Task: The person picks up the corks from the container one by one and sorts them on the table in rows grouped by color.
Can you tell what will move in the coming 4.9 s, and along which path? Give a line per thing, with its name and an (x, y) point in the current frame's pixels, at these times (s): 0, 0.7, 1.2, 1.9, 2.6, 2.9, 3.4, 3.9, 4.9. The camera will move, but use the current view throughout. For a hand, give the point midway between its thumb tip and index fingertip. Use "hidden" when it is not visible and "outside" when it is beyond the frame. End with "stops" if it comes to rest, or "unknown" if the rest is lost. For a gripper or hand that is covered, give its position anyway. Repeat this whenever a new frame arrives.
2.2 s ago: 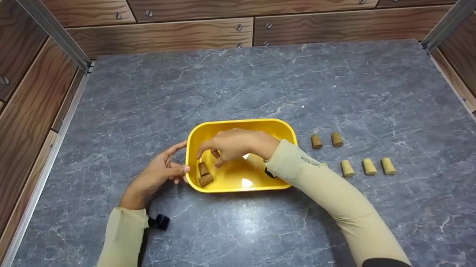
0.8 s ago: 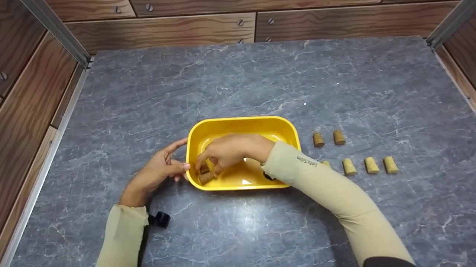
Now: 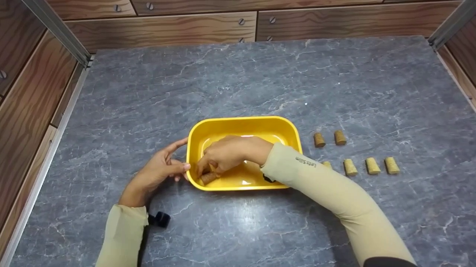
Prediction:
dark brown cork: (208, 178) (211, 174) (229, 149) (292, 120) (354, 132) (361, 136) stops
right hand: (213, 182) (218, 176) (237, 153) (298, 125) (357, 136) (362, 141) stops

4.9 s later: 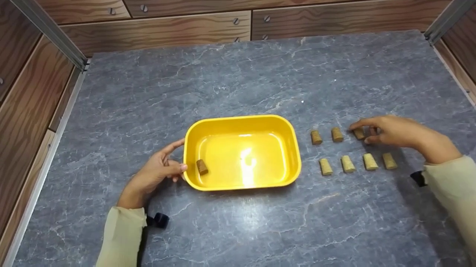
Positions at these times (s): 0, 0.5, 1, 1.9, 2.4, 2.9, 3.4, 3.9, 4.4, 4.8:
right hand: (358, 139) (362, 136) (359, 137) (368, 139) (366, 140) (363, 141) (366, 139) (363, 137) stops

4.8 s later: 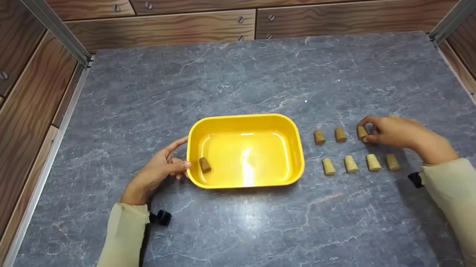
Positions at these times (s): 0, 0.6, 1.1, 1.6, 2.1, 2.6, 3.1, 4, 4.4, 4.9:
right hand: (363, 137) (372, 117) (364, 113) (337, 117) (305, 113) (246, 126) (212, 137) (213, 161) (215, 167) (216, 167)

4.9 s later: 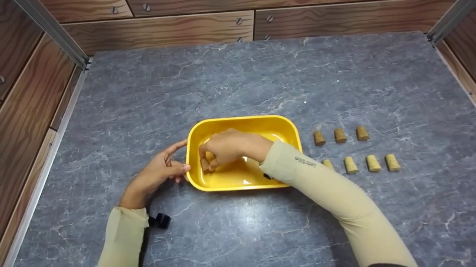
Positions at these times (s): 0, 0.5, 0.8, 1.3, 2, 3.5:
dark brown cork: (205, 165) (237, 130) (273, 116) (333, 104) (390, 113) (381, 130)
right hand: (216, 169) (246, 135) (281, 122) (339, 110) (394, 118) (384, 134)

